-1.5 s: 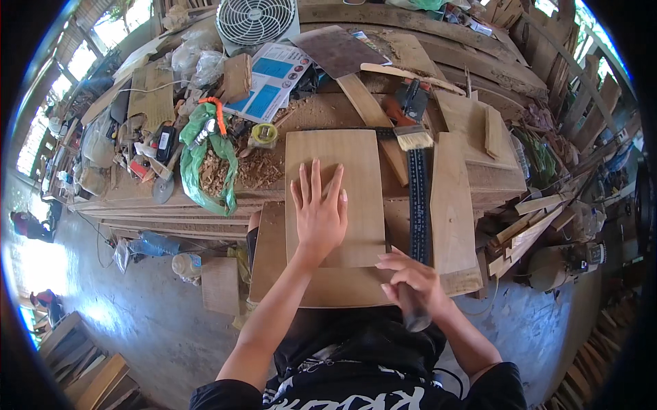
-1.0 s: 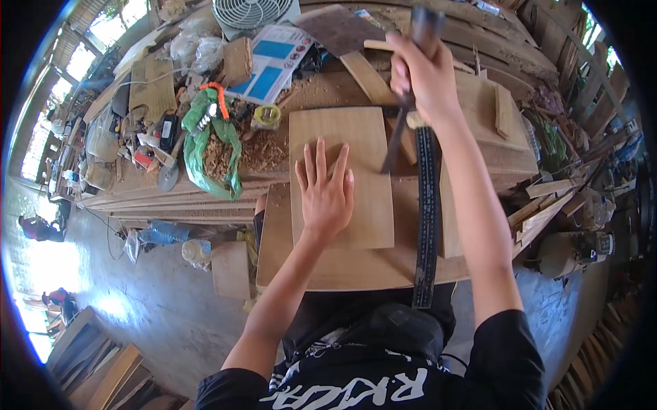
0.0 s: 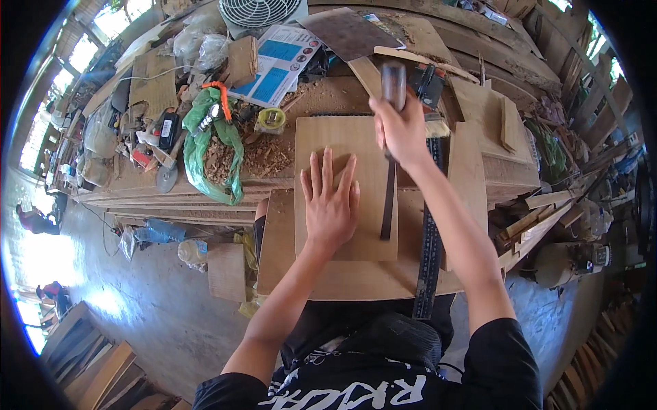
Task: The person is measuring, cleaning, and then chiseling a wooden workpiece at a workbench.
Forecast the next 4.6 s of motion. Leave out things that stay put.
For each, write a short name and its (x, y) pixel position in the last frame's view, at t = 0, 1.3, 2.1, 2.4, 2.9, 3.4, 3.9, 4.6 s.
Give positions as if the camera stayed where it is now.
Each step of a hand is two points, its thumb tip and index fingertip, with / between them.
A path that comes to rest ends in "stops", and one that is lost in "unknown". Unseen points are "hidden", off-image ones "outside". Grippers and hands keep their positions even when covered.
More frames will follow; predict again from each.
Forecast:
wood-handled chisel: (391, 159) (375, 154) (367, 123) (363, 163) (359, 120) (351, 143) (346, 174) (346, 166)
left hand: (353, 186)/(351, 156) (351, 187)/(350, 159) (356, 191)/(337, 156) (354, 192)/(334, 157) (353, 192)/(327, 156) (332, 193)/(319, 157) (326, 194)/(316, 158) unknown
right hand: (372, 97)/(379, 115) (356, 95)/(363, 115) (346, 68)/(353, 82) (342, 106)/(349, 122) (341, 64)/(347, 83) (331, 88)/(339, 105) (325, 118)/(332, 136) (328, 108)/(336, 126)

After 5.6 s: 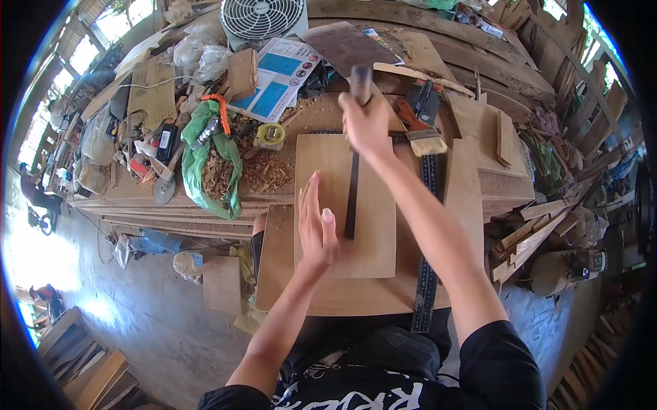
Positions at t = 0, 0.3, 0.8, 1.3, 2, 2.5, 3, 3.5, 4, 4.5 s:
wood-handled chisel: (356, 155) (354, 160) (335, 199) (339, 188) (330, 206) (337, 174) (322, 183) (314, 145) (318, 195) (313, 188)
left hand: (327, 211)/(314, 176) (326, 210)/(313, 176) (326, 210)/(314, 176) (325, 211)/(312, 177) (321, 210)/(308, 176) (313, 189)/(305, 164) (337, 114)/(334, 126) (334, 87)/(320, 99) (336, 136)/(320, 141) (329, 129)/(315, 134)
right hand: (343, 91)/(347, 113) (339, 99)/(344, 120) (319, 137)/(326, 154) (324, 127)/(330, 144) (310, 145)/(318, 159) (334, 109)/(329, 128) (320, 112)/(338, 123) (343, 123)/(349, 134) stops

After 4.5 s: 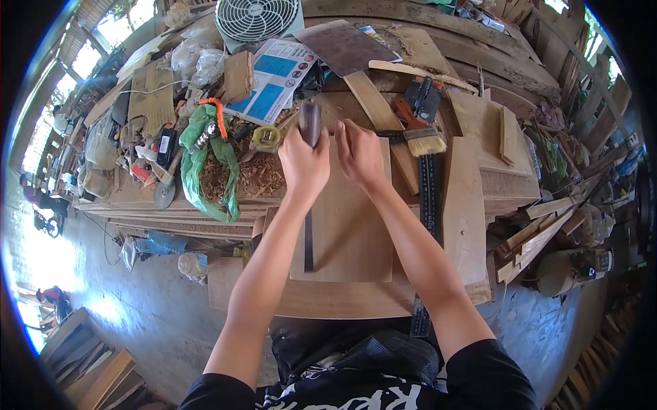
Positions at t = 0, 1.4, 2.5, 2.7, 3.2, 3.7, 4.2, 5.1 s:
wood-handled chisel: (309, 191) (287, 157) (292, 204) (294, 208) (297, 191) (300, 215) (271, 122) (289, 123)
long notched wooden strip: (425, 74) (425, 74) (425, 74) (425, 74) (425, 74) (425, 74) (430, 74) (391, 161)
left hand: (324, 131)/(309, 136) (296, 96)/(280, 103) (306, 143)/(290, 144) (310, 149)/(293, 151) (311, 132)/(294, 134) (309, 153)/(309, 158) (208, 121)/(226, 117) (230, 82)/(230, 76)
right hand: (336, 125)/(342, 137) (332, 128)/(342, 140) (325, 149)/(332, 147) (323, 150)/(331, 147) (323, 150)/(331, 147) (321, 147)/(329, 148) (373, 71)/(371, 57) unknown

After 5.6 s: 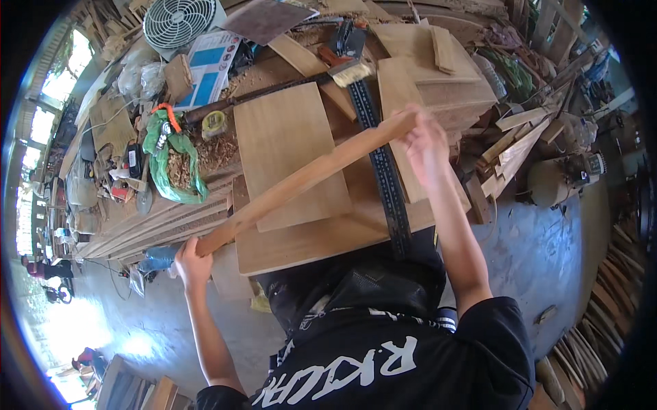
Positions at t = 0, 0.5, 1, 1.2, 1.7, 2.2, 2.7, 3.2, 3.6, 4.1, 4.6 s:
wood-handled chisel: (228, 102) (228, 102) (228, 102) (228, 102) (228, 102) (228, 102) (228, 102) (228, 102) (228, 102) (236, 98) (270, 199)
long notched wooden strip: (305, 179) (282, 228) (339, 193) (350, 199) (356, 204) (351, 214) (336, 219) (313, 145) (418, 93) (364, 133) (345, 163)
left hand: (206, 246)/(200, 245) (198, 287)/(189, 291) (245, 288)/(230, 285) (247, 291)/(234, 286) (265, 297)/(249, 297) (268, 305)/(259, 305) (276, 306)/(261, 298) (303, 250)/(280, 238) (235, 121)/(227, 104) (230, 102)/(230, 90) (278, 216)/(271, 213)
right hand: (424, 115)/(410, 108) (385, 163)/(364, 157) (425, 137)/(387, 126) (445, 139)/(409, 118) (443, 136)/(414, 136) (425, 135)/(411, 150) (391, 139)/(392, 160) (330, 87)/(332, 95) outside (341, 128)/(347, 114) (333, 156)/(327, 134)

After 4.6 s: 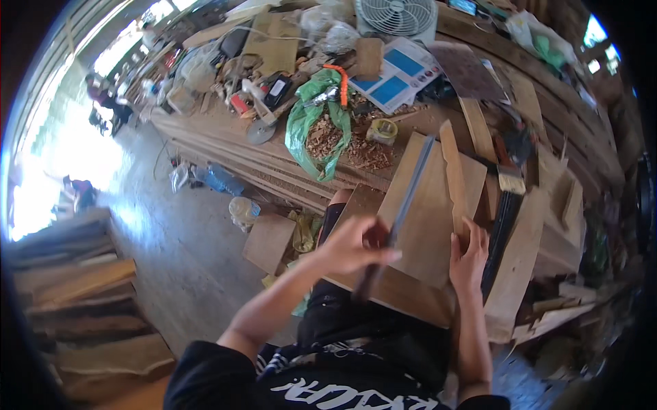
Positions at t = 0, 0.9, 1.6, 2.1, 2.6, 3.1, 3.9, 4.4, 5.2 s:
wood-handled chisel: (393, 232) (400, 264) (405, 256) (406, 256) (398, 264) (400, 259) (434, 266) (491, 263) (494, 266)
long notched wooden strip: (461, 246) (444, 259) (444, 244) (445, 242) (446, 245) (456, 255) (519, 262) (518, 271) (517, 264)
left hand: (395, 254)/(386, 243) (406, 273)/(399, 239) (409, 279)/(406, 243) (412, 282)/(407, 244) (411, 281)/(399, 238) (400, 263)/(402, 240) (441, 277)/(442, 240) (501, 271)/(504, 240) (504, 274)/(502, 244)
right hand: (457, 234)/(468, 215) (436, 285)/(453, 249) (432, 238)/(445, 208) (434, 237)/(448, 210) (430, 238)/(446, 212) (440, 232)/(461, 204) (515, 238)/(534, 215) (516, 250)/(531, 233) (512, 250)/(528, 230)

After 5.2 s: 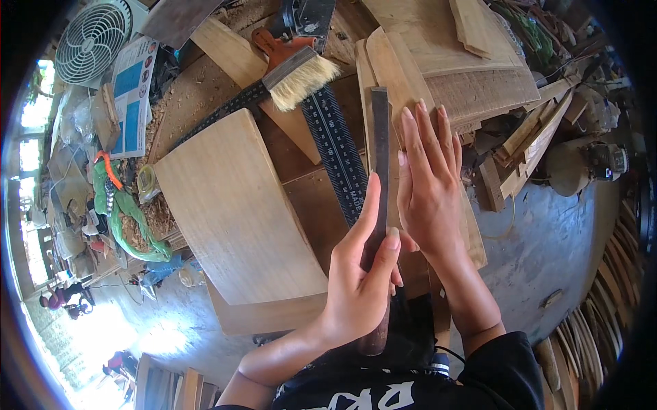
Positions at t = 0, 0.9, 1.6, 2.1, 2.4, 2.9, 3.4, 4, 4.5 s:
wood-handled chisel: (379, 220) (384, 224) (386, 220) (390, 209) (395, 220) stops
left hand: (396, 236)/(369, 177) (399, 240)/(370, 180) (401, 240)/(372, 183) (406, 229)/(377, 172) (410, 243)/(381, 188) (405, 240)/(376, 184) stops

